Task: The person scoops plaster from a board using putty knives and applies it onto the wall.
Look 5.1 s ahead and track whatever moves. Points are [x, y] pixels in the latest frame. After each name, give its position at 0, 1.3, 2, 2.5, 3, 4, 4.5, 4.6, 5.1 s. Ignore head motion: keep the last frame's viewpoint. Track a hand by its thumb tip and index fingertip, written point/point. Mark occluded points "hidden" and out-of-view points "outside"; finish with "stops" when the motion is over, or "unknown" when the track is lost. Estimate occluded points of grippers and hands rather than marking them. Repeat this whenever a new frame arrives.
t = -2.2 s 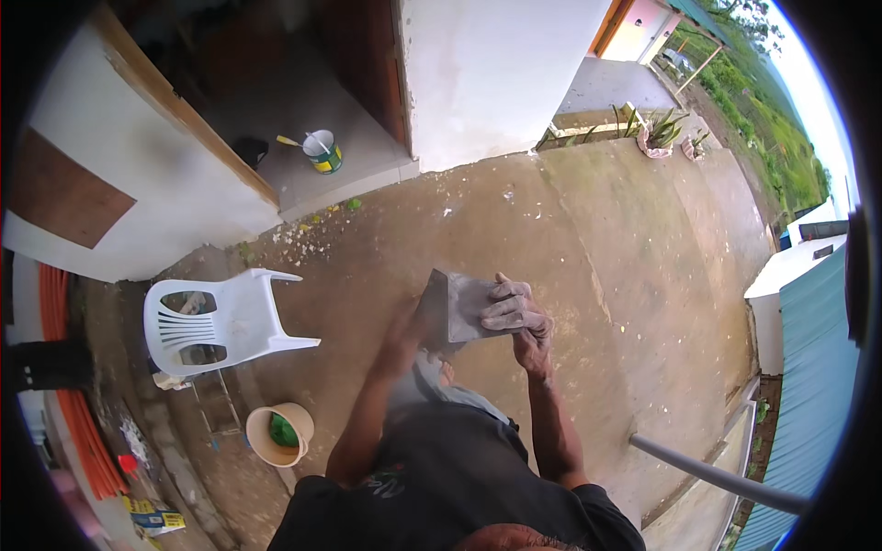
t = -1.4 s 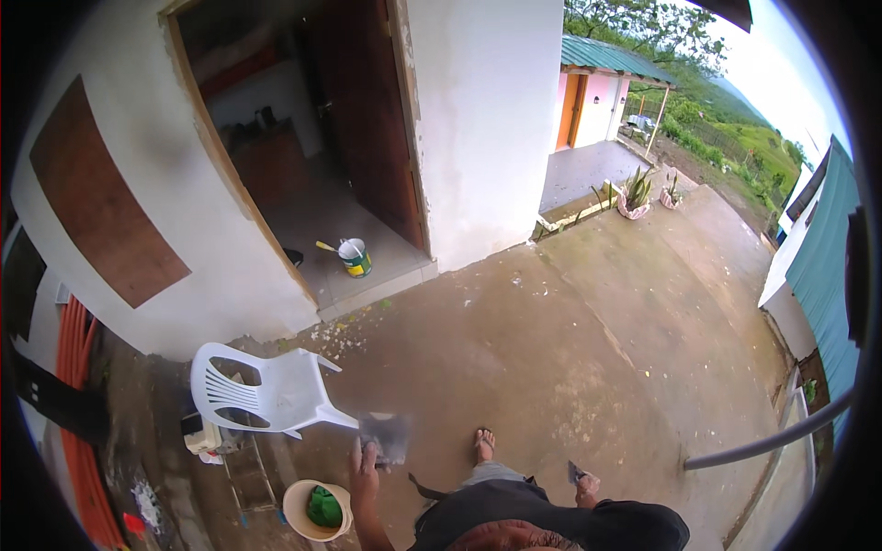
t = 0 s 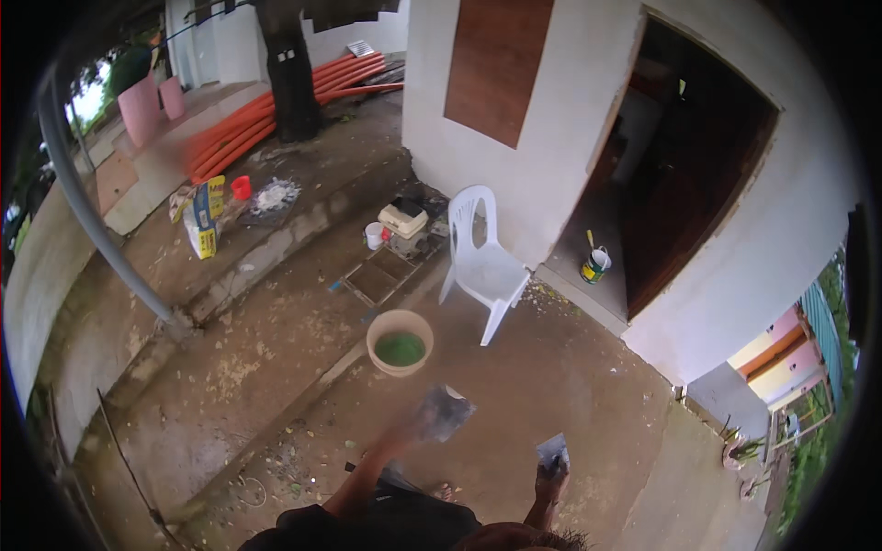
wide metal putty knife: [444, 413] [260, 249] [260, 201] [245, 208] [250, 206] [249, 212] [253, 204] [256, 194] [264, 134]
smaller metal putty knife: [553, 453] [373, 327] [297, 197] [277, 192] [278, 195] [274, 210] [268, 179] [267, 167] [271, 120]
left hand: [430, 412]/[431, 404] [246, 251]/[251, 257] [254, 202]/[257, 207] [239, 207]/[243, 212] [244, 206]/[247, 210] [243, 210]/[246, 216] [247, 202]/[248, 209] [249, 193]/[250, 201] [257, 133]/[261, 138]
right hand: [538, 467]/[555, 459] [381, 330]/[382, 329] [298, 193]/[302, 195] [276, 194]/[277, 193] [278, 199]/[277, 199] [277, 204]/[279, 207] [273, 174]/[273, 176] [270, 164]/[269, 166] [273, 119]/[272, 120]

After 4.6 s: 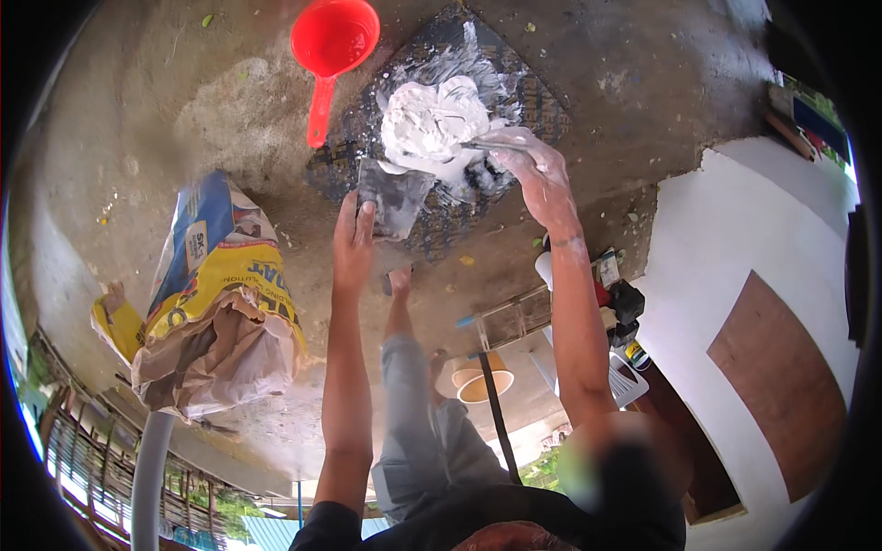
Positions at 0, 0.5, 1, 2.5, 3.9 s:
wide metal putty knife: [393, 197] [626, 348] [667, 488] [622, 505] [757, 399]
smaller metal putty knife: [489, 145] [725, 350] [693, 473] [446, 455] [443, 478]
left hand: [369, 206]/[363, 196] [613, 355]/[600, 291] [670, 501]/[677, 472] [586, 517]/[617, 521] [763, 414]/[762, 384]
right hand: [507, 153]/[497, 142] [710, 397]/[712, 388] [680, 487]/[686, 475] [453, 461]/[452, 455] [439, 486]/[440, 481]

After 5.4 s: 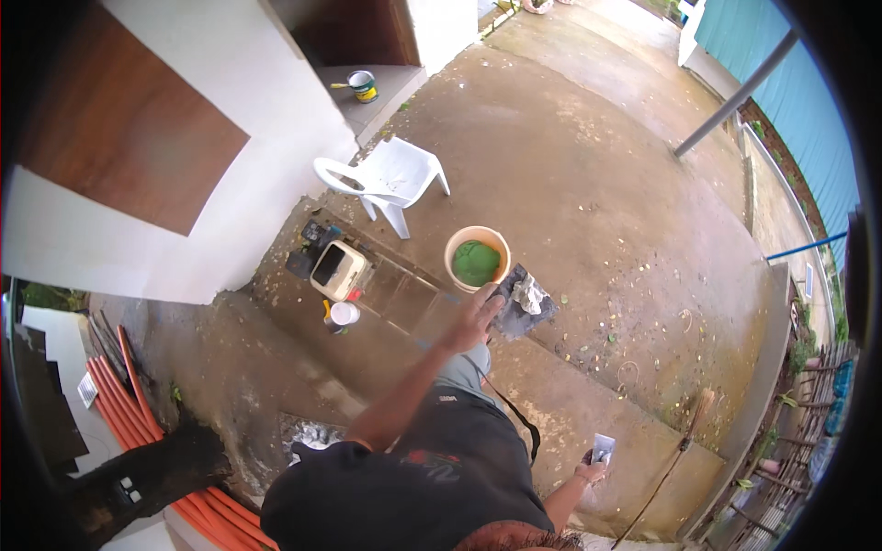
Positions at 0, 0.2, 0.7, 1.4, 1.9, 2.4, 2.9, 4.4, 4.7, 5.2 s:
wide metal putty knife: [521, 303] [570, 277] [613, 218] [603, 137] [545, 79] [487, 40] [438, 35] [481, 55] [476, 57] [438, 46]
smaller metal putty knife: [602, 449] [570, 482] [683, 354] [615, 151] [551, 88] [496, 47] [447, 38] [491, 55] [487, 60] [444, 41]
white plastic chair: [386, 176] [386, 176] [386, 176] [386, 176] [386, 176] [375, 197] [382, 181] [561, 185] [577, 163] [586, 169]
left hand: [497, 301]/[499, 291] [551, 269]/[550, 262] [595, 210]/[594, 204] [587, 136]/[586, 136] [433, 118]/[435, 122] [356, 210]/[353, 231] [374, 199]/[374, 213] [596, 176]/[600, 188] [595, 148]/[602, 157] [445, 46]/[441, 53]
right hand: [605, 457]/[605, 451] [564, 479]/[566, 481] [688, 366]/[694, 366] [619, 147]/[614, 149] [558, 82]/[552, 86] [500, 40]/[497, 41] [454, 35]/[445, 29] [487, 47]/[485, 52] [483, 49]/[478, 54] [437, 39]/[437, 44]

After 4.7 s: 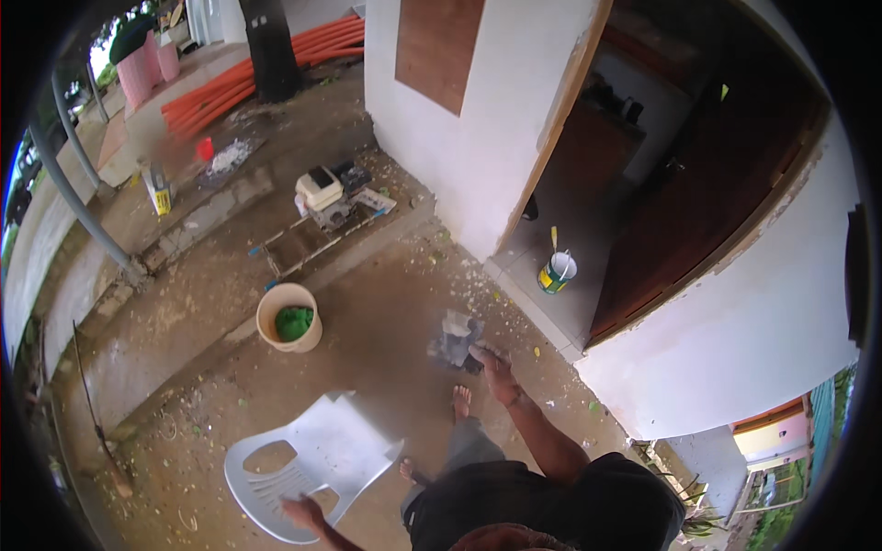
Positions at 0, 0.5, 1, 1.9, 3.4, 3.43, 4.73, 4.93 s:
wide metal putty knife: [459, 337] [466, 259] [393, 211] [422, 191] [433, 213] [433, 211] [410, 191] [412, 192]
smaller metal putty knife: [452, 355] [483, 276] [491, 230] [457, 209] [434, 225] [435, 225] [454, 236] [460, 225]
left hand: [301, 480]/[284, 479] [450, 259]/[444, 257] [386, 205]/[384, 212] [417, 188]/[413, 191] [433, 204]/[431, 207] [433, 201]/[430, 204] [407, 179]/[405, 182] [409, 180]/[407, 183]
right hand: [478, 355]/[475, 348] [488, 263]/[484, 269] [500, 226]/[507, 223] [464, 209]/[464, 211] [441, 224]/[440, 225] [441, 224]/[441, 225] [450, 230]/[453, 234] [457, 220]/[458, 223]

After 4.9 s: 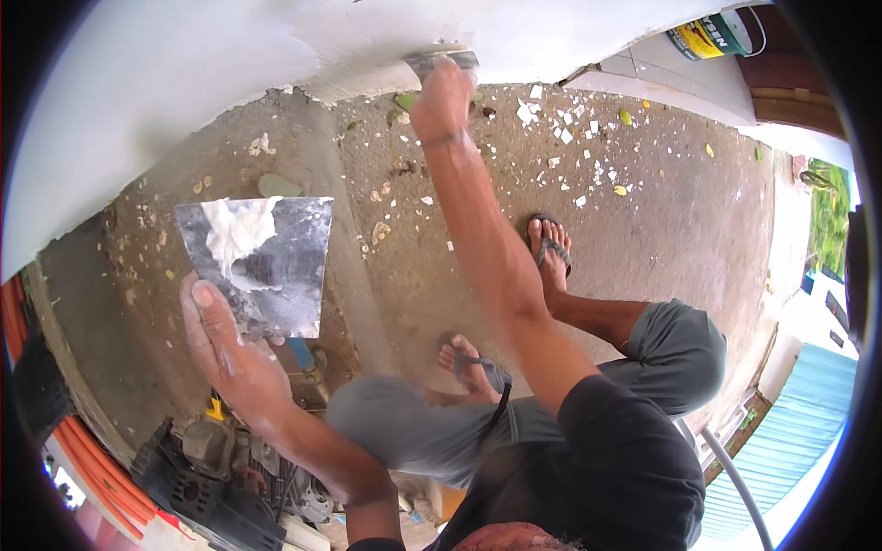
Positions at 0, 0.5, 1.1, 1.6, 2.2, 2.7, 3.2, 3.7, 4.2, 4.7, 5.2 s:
wide metal putty knife: [259, 262] [264, 259] [271, 243] [286, 175] [291, 204] [294, 176] [249, 202] [247, 266] [261, 265] [260, 258] [257, 196]
smaller metal putty knife: [441, 63] [461, 103] [444, 93] outside [501, 95] [496, 27] [454, 118] [420, 101] [444, 108] [435, 88] outside
left hand: [189, 291]/[203, 271] [194, 277]/[204, 262] [204, 262]/[213, 251] [232, 186]/[242, 182] [225, 211]/[248, 207] [238, 183]/[260, 182] [189, 227]/[207, 223] [185, 296]/[205, 279] [187, 290]/[197, 276] [197, 284]/[213, 271] [200, 213]/[222, 209]
right hand: [422, 61]/[426, 61] [463, 106]/[462, 110] [440, 94]/[435, 97] outside [496, 91]/[492, 96] [487, 32]/[477, 27] [454, 121]/[450, 116] [411, 112]/[413, 108] [439, 113]/[439, 114] [427, 83]/[429, 71] [377, 10]/[355, 20]

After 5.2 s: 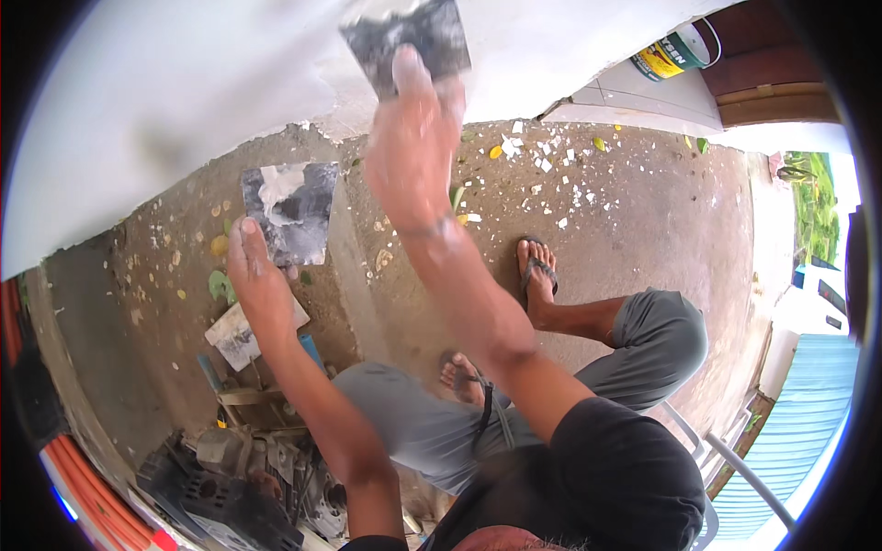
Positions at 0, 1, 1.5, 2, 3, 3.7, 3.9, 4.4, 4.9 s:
wide metal putty knife: [289, 211] [308, 236] [320, 203] [309, 280] [316, 231] [336, 258] [359, 213] [377, 178] [347, 214]
smaller metal putty knife: [407, 44] [450, 117] [519, 40] [422, 146] [495, 55] [454, 139] [464, 115] [548, 50] [442, 139]
left hand: [242, 219]/[254, 222] [259, 242]/[271, 244] [279, 205]/[277, 201] [259, 299]/[270, 293] [273, 231]/[283, 237] [280, 267]/[291, 265] [325, 206]/[323, 205] [350, 164]/[342, 160] [312, 214]/[307, 203]
right hand: [408, 64]/[388, 70] [450, 112]/[450, 104] [522, 50]/[506, 40] [423, 145]/[422, 140] [504, 74]/[506, 39] [451, 138]/[452, 133] [460, 111]/[462, 103] [557, 70]/[555, 33] [438, 138]/[441, 127]

